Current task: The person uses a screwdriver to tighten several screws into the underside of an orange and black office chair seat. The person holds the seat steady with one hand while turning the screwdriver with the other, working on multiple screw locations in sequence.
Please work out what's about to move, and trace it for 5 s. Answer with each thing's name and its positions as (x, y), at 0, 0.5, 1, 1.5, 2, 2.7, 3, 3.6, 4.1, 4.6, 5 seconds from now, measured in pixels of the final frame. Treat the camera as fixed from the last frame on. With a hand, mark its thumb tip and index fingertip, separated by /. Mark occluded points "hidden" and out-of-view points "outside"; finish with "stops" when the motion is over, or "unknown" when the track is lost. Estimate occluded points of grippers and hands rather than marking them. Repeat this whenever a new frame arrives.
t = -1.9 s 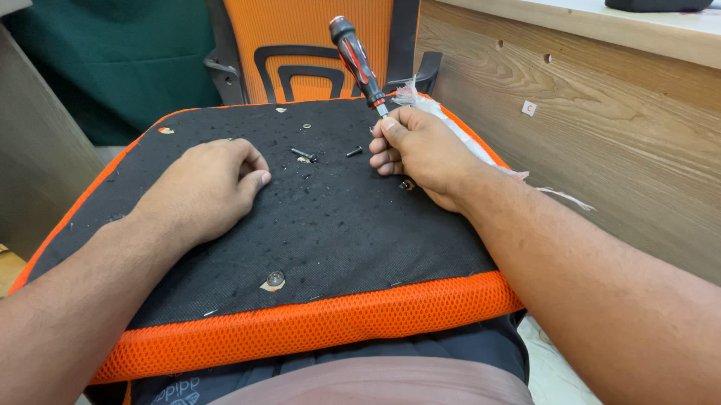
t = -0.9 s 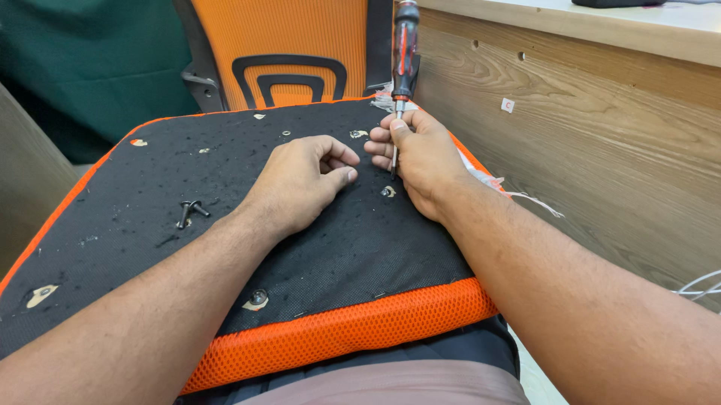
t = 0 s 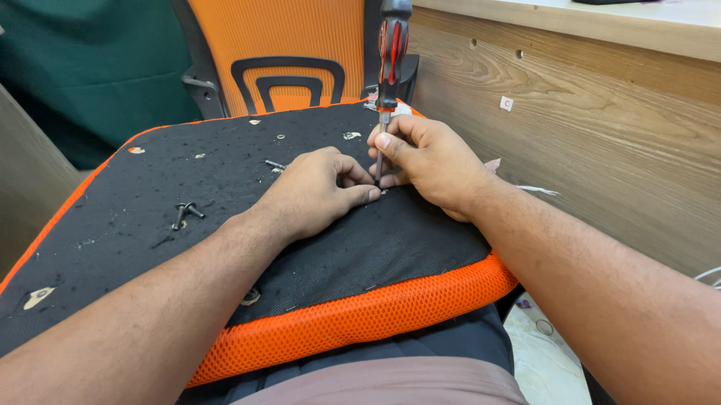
red and black screwdriver: (388, 83) (391, 85) (383, 90) (381, 91) (380, 89) (402, 88) (392, 89) (383, 95) (405, 85) (380, 89) (391, 94)
orange and black chair seat: (259, 219) (259, 219) (259, 219) (259, 219) (259, 219) (259, 219) (259, 219) (259, 219) (273, 214) (309, 207) (305, 208)
long black screw with washer: (179, 217) (179, 217) (179, 217) (179, 217) (179, 217) (179, 217) (179, 217) (179, 217) (208, 208) (231, 201) (246, 196)
left hand: (377, 196)/(367, 191) (379, 191)/(367, 188) (378, 188)/(371, 184) (380, 191)/(368, 192) (381, 188)/(374, 180) (386, 177)/(375, 181) (385, 182)/(371, 182) (381, 193)/(362, 187) (308, 187)/(310, 184) (243, 187)/(245, 182) (240, 208)/(224, 187)
right hand: (380, 139)/(372, 149) (380, 136)/(378, 148) (373, 145)/(374, 158) (372, 132)/(366, 136) (384, 104)/(366, 109) (392, 106)/(380, 100) (392, 104)/(371, 106) (366, 140)/(372, 146) (383, 133)/(379, 140) (361, 138)/(354, 145) (370, 137)/(361, 140)

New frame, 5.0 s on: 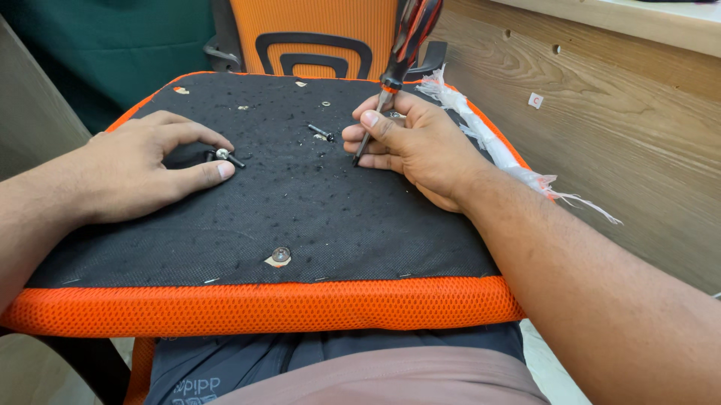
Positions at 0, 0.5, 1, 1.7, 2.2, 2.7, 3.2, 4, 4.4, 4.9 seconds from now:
red and black screwdriver: (397, 68) (409, 61) (406, 56) (358, 54) (379, 63) (422, 64) (398, 68) (319, 66) (285, 63) (267, 66)
orange and black chair seat: (295, 182) (294, 187) (296, 186) (355, 188) stops
long black screw with washer: (214, 155) (218, 158) (210, 149) (267, 153) (251, 155) (268, 173) (263, 174) (254, 175) hidden hidden
short black screw: (235, 161) (235, 161) (235, 161) (235, 161) (320, 144) hidden hidden hidden hidden hidden
left hand: (227, 174)/(217, 151) (224, 175)/(202, 141) (221, 163)/(216, 148) (268, 157)/(260, 158) (251, 145)/(245, 151) (281, 186)/(282, 176) (293, 183)/(283, 188) (281, 188)/(283, 175) (292, 184)/(263, 188) (294, 183)/(260, 190)
right hand: (369, 113)/(359, 117) (373, 111)/(364, 119) (376, 107)/(367, 113) (335, 102)/(328, 109) (328, 90)/(315, 103) (367, 91)/(354, 100) (349, 99)/(338, 108) (289, 124)/(283, 132) (267, 119)/(266, 130) (269, 131)/(259, 138)

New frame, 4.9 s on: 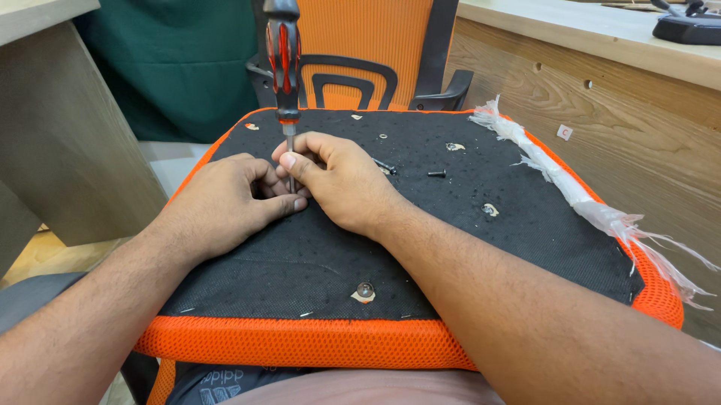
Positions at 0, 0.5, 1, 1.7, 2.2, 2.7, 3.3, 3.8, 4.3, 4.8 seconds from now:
red and black screwdriver: (286, 92) (291, 95) (285, 95) (283, 94) (282, 94) (292, 86) (292, 86) (287, 88) (256, 90) (285, 89)
left hand: (306, 204)/(273, 209) (303, 203)/(273, 207) (301, 207)/(278, 212) (298, 207)/(275, 215) (274, 201)/(270, 197) (275, 196)/(273, 176) (278, 200)/(274, 184) (275, 201)/(265, 185) (279, 201)/(269, 183) (278, 201)/(268, 179)
right hand: (284, 154)/(275, 159) (281, 163)/(297, 166) (281, 154)/(283, 157) (279, 158)/(278, 159) (283, 158)/(281, 166) (291, 147)/(283, 158) (289, 147)/(283, 157) (287, 148)/(271, 153) (279, 157)/(265, 152) (283, 154)/(273, 153)

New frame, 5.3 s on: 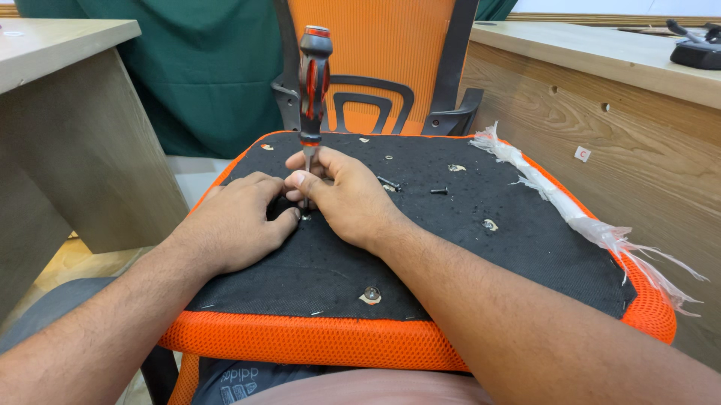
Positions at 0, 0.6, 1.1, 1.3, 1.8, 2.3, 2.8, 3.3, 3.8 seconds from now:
red and black screwdriver: (311, 115) (311, 117) (314, 116) (303, 115) (301, 117) (288, 117) (301, 115) (307, 115) (318, 118)

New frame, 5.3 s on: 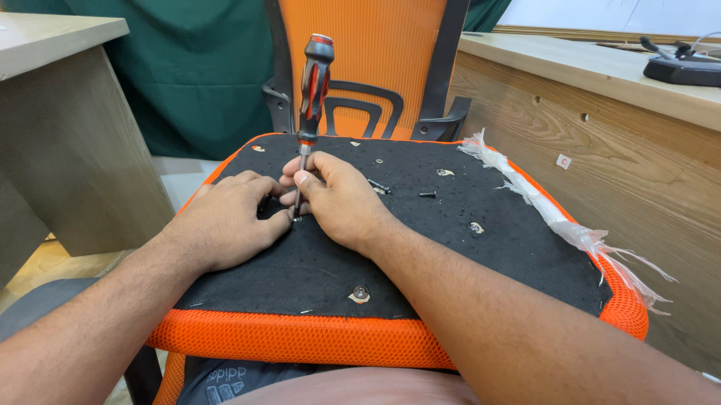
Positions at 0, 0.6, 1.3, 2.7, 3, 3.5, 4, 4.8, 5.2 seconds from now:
red and black screwdriver: (310, 117) (295, 116) (307, 120) (310, 120) (313, 123) (453, 142) (436, 152) (433, 153) (429, 153)
orange and black chair seat: (365, 228) (365, 228) (365, 228) (365, 228) (365, 228) (341, 226) (311, 226) (311, 226) (309, 219)
long black screw with washer: hidden hidden hidden hidden hidden hidden hidden (292, 217) (324, 212)
left hand: (284, 217)/(276, 195) (284, 217)/(276, 194) (286, 219)/(278, 195) (283, 218)/(275, 193) (283, 219)/(279, 200) (267, 212)/(268, 200) (305, 198)/(317, 197) (300, 201)/(303, 199) (298, 209)/(310, 214)
right hand: (297, 171)/(286, 174) (289, 183)/(293, 185) (292, 175)/(286, 178) (296, 174)/(286, 175) (291, 178)/(294, 185) (406, 178)/(396, 191) (384, 171)/(375, 185) (380, 171)/(367, 184) (380, 171)/(367, 186)

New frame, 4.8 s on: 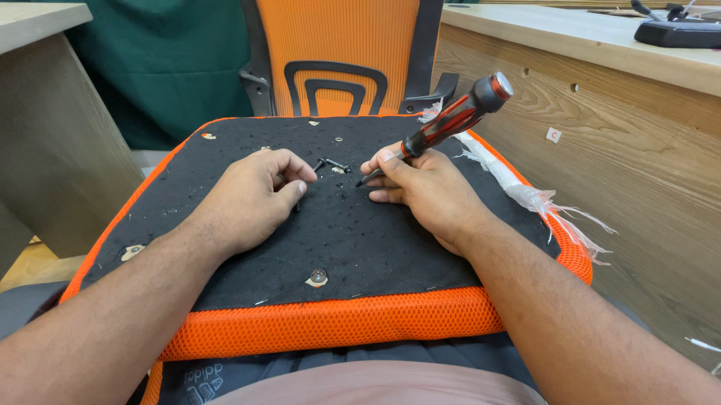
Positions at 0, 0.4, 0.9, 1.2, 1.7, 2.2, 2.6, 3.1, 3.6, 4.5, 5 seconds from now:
red and black screwdriver: (437, 128) (433, 129) (468, 115) (457, 111) (436, 103) (422, 98) (405, 99) (404, 97) (413, 96) (417, 93) (422, 94)
orange and black chair seat: (318, 210) (316, 204) (291, 213) (284, 216) (279, 220) stops
long black screw with washer: (299, 204) (330, 197) (367, 189) (387, 184) hidden hidden hidden hidden hidden hidden hidden
left hand: (305, 186)/(307, 185) (303, 195)/(316, 200) (336, 187)/(344, 172) (379, 201)/(374, 182) (396, 198)/(386, 193) (398, 198)/(385, 197) (398, 196)/(393, 191) (407, 194)/(381, 195) (402, 199)/(393, 191) (403, 196)/(392, 193) (407, 175)/(410, 168)
right hand: (385, 151)/(371, 165) (385, 150)/(371, 167) (422, 133)/(408, 149) (414, 135)/(403, 158) (397, 141)/(393, 152) (399, 145)/(406, 145) (391, 149)/(390, 158) (390, 150)/(386, 149) (400, 150)/(391, 152) (418, 106)/(396, 110) (415, 109)/(392, 107)

